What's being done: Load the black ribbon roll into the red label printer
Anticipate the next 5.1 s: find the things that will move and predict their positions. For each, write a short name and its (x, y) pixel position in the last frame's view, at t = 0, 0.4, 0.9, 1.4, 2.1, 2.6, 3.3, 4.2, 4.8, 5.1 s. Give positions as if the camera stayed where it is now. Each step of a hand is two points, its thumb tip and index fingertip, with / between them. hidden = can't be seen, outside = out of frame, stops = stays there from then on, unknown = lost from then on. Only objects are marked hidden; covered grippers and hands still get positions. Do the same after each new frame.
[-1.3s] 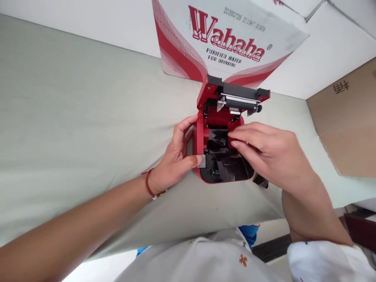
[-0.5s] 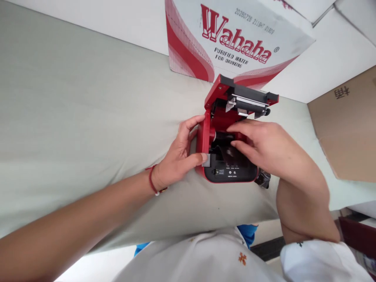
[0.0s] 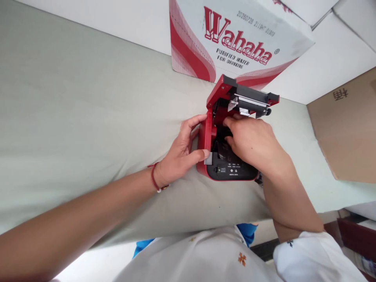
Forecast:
red label printer: (230, 147) (233, 151) (231, 152) (231, 150) (231, 150) (230, 151) (231, 150) (236, 149) (238, 150) (232, 146)
black ribbon roll: (223, 135) (232, 138) (233, 133) (242, 157) (253, 191) stops
black ribbon roll: (259, 179) (259, 179) (259, 179) (275, 167) (289, 156) (237, 138) (231, 140) stops
left hand: (210, 153)/(207, 117) (212, 155)/(211, 122) (211, 156)/(211, 122) (211, 156)/(212, 122) (211, 155)/(211, 123) (211, 155)/(211, 124) (205, 154)/(209, 123) (241, 204)/(256, 194) (244, 206)/(255, 195) (241, 206)/(251, 195)
right hand: (233, 136)/(227, 131) (238, 141)/(231, 132) (241, 139)/(232, 127) unknown

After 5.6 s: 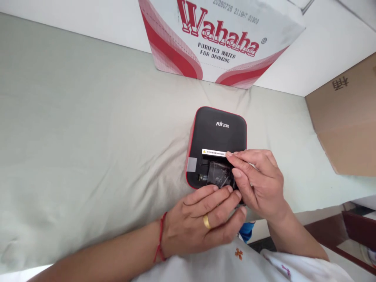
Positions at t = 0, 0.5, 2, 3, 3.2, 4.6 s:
black ribbon roll: (245, 192) (245, 192) (245, 192) (245, 192) (245, 192) (253, 157)
black ribbon roll: (215, 141) (215, 141) (215, 141) (289, 147) (269, 152) hidden
left hand: (230, 215)/(237, 215) (195, 160)/(189, 118) (195, 162)/(188, 116) (197, 163)/(197, 122) (198, 164)/(198, 124) (197, 162)/(194, 119)
right hand: (236, 169)/(222, 156) (242, 199)/(224, 181) (245, 160)/(236, 152) (291, 156)/(285, 143) (268, 155)/(269, 148) (255, 167)/(248, 155)

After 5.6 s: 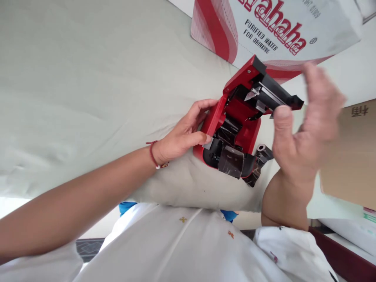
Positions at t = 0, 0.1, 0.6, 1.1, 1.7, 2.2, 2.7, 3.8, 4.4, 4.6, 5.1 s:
black ribbon roll: (230, 128) (230, 128) (230, 128) (230, 128) (230, 128) (230, 127) (301, 152) (225, 183) stops
black ribbon roll: (264, 153) (264, 153) (264, 153) (264, 153) (264, 153) (264, 153) (264, 153) hidden (233, 123) stops
left hand: (211, 145)/(221, 105) (210, 145)/(220, 106) (207, 134)/(224, 102) (207, 150)/(221, 100) (211, 149)/(215, 95) (211, 146)/(219, 104) (211, 146)/(219, 104) (211, 144)/(220, 105) (213, 145)/(220, 105) (212, 144)/(221, 106) (217, 172)/(232, 165)
right hand: (272, 119)/(285, 75) (272, 122)/(274, 89) (244, 156)/(235, 145) (240, 179)/(226, 163) (244, 185)/(228, 173) (233, 130)/(233, 127) (284, 162)/(281, 153) unknown

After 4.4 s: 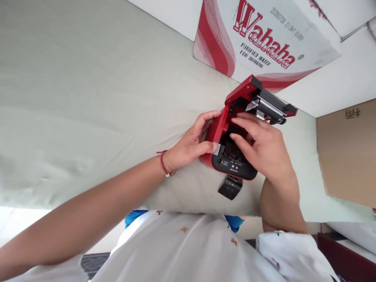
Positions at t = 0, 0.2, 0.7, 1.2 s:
left hand: (219, 151)/(223, 115) (218, 150)/(224, 115) (224, 176)/(238, 169) (221, 169)/(242, 171)
right hand: (234, 134)/(227, 121) (241, 161)/(235, 154) (248, 191)/(240, 178) (328, 112)/(299, 100)

